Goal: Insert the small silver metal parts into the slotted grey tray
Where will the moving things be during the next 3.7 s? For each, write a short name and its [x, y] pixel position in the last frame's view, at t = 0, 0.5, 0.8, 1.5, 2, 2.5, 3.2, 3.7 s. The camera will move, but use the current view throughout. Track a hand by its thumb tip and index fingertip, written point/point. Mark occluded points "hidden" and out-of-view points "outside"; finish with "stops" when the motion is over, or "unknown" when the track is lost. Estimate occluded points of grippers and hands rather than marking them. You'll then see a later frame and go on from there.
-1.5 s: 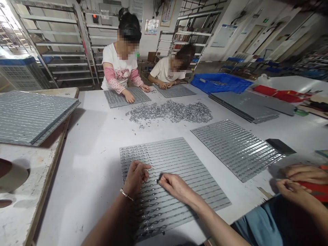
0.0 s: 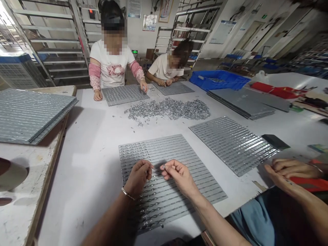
handful of small silver metal parts: [148, 172] [144, 170] [147, 170] [152, 173] [146, 170] [147, 173] [149, 175] [155, 179]
left hand: [151, 164]/[151, 167] [147, 162]/[145, 163] [148, 163]/[149, 161] [153, 165]/[157, 165] [150, 163]/[146, 167] [150, 164]/[148, 166] [155, 169]/[152, 170] [160, 174]/[158, 173]
right hand: [164, 165]/[164, 170] [159, 183]/[160, 188] [160, 179]/[162, 182] [160, 172]/[162, 177] [162, 186]/[162, 191] [160, 181]/[161, 185] [159, 182]/[161, 185] [163, 174]/[166, 181]

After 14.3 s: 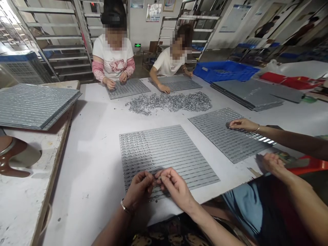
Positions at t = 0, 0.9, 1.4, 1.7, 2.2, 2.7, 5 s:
handful of small silver metal parts: [149, 182] [141, 180] [144, 180] [151, 186] [144, 181] [151, 185] hidden
left hand: [152, 174]/[151, 180] [146, 169]/[146, 173] [151, 175]/[149, 176] [163, 187]/[158, 187] [149, 170]/[145, 176] [161, 184]/[158, 186] unknown
right hand: [163, 174]/[162, 179] [164, 184]/[164, 190] [162, 182]/[163, 181] [163, 185]/[164, 192] [163, 189]/[166, 196] [163, 186]/[164, 191] [147, 120]/[145, 123]

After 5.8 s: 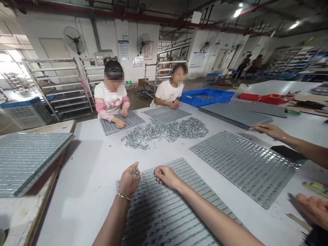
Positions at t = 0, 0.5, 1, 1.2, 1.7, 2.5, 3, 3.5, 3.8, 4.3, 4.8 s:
handful of small silver metal parts: [135, 174] [135, 175] [137, 177] [138, 178] [144, 179] [139, 178] [142, 179] [138, 177] [139, 177] [142, 179] [143, 180]
right hand: [157, 174]/[156, 178] [148, 170]/[147, 173] [148, 171]/[147, 170] [147, 168]/[147, 170] [147, 169]/[151, 175] [151, 174]/[150, 175] [147, 172]/[150, 175] [153, 178]/[155, 181] [153, 178]/[153, 181] [149, 172]/[150, 175] [148, 171]/[151, 174]

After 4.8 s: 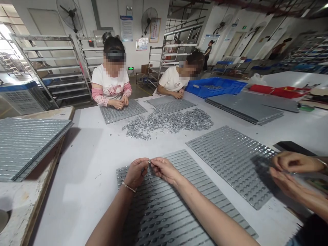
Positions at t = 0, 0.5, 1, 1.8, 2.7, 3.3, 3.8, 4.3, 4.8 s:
handful of small silver metal parts: [143, 169] [142, 170] [138, 167] [141, 167] [137, 165] [145, 170] [141, 170] stops
left hand: [150, 161]/[149, 162] [148, 161]/[147, 162] [144, 158]/[142, 159] [145, 159]/[144, 159] [142, 158]/[140, 157] [153, 165]/[150, 165] [147, 161]/[145, 162] [144, 158]/[142, 159] [143, 155]/[142, 160]
right hand: [149, 161]/[152, 164] [154, 157]/[154, 158] [154, 171]/[154, 174] [155, 170]/[157, 174] [154, 170]/[154, 172] [150, 163]/[153, 168] [157, 174]/[159, 177] [157, 174]/[159, 173] [158, 175]/[161, 179]

